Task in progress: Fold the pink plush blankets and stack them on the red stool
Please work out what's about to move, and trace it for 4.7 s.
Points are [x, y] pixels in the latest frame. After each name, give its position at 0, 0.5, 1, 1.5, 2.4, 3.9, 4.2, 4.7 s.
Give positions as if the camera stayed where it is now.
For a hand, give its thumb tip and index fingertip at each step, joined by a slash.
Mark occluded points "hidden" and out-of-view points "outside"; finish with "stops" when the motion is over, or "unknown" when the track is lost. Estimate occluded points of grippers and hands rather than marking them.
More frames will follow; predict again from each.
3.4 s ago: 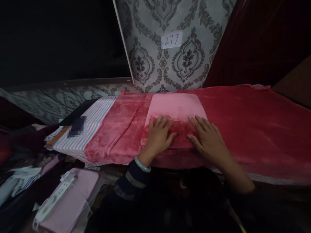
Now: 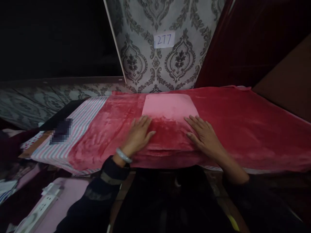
left hand: [153, 131]/[152, 119] [173, 139]/[169, 126] [179, 149]/[180, 134] [183, 151]/[185, 135] [160, 108]/[164, 105] [149, 103]/[146, 100] [164, 119]/[163, 111] [159, 124]/[155, 114]
right hand: [186, 133]/[183, 119] [175, 133]/[174, 123] [186, 143]/[183, 131] [174, 117]/[171, 108] [172, 106]/[168, 100] [177, 102]/[178, 97] [165, 120]/[164, 112] [191, 121]/[193, 114]

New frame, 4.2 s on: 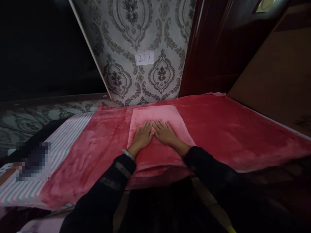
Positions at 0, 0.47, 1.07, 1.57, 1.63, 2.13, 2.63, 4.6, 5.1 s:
folded pink plush blanket: [157, 135] [157, 135] [157, 135] [157, 135] [157, 135] [162, 137] [160, 138] [151, 143] [148, 143]
left hand: [153, 133]/[152, 125] [148, 139]/[144, 128] [161, 155]/[159, 143] [148, 164]/[142, 149] [145, 166]/[140, 151] [163, 175]/[161, 154] [172, 158]/[171, 141] unknown
right hand: [154, 133]/[153, 125] [179, 132]/[180, 124] [160, 156]/[156, 143] [189, 157]/[189, 145] [192, 158]/[191, 145] [196, 155]/[196, 141] [195, 148]/[194, 140] [163, 121]/[164, 111] [152, 127]/[154, 120]

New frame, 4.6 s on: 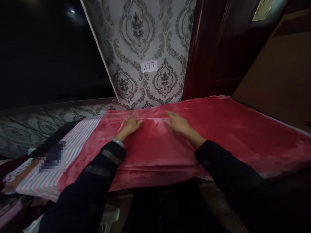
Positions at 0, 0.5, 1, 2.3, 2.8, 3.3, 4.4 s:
right hand: [166, 121]/[167, 112] [155, 128]/[158, 121] [178, 132]/[181, 125] [183, 134]/[178, 125] [143, 128]/[143, 123] [173, 127]/[177, 121] [189, 153]/[188, 143]

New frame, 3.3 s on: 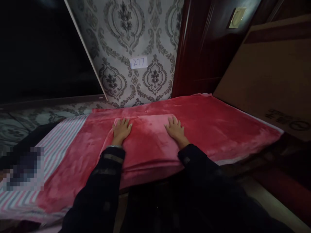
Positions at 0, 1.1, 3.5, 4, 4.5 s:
left hand: [130, 124]/[129, 120] [144, 167]/[148, 153] unknown
right hand: [165, 124]/[168, 119] [182, 148]/[180, 138] unknown

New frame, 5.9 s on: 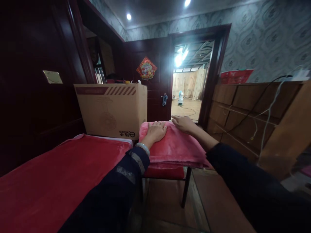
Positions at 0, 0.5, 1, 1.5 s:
left hand: [166, 126]/[165, 122] [165, 130]/[163, 124] [171, 187]/[177, 170] outside
right hand: [173, 120]/[172, 119] [165, 126]/[163, 125] [190, 126]/[188, 124] [177, 199]/[179, 201]

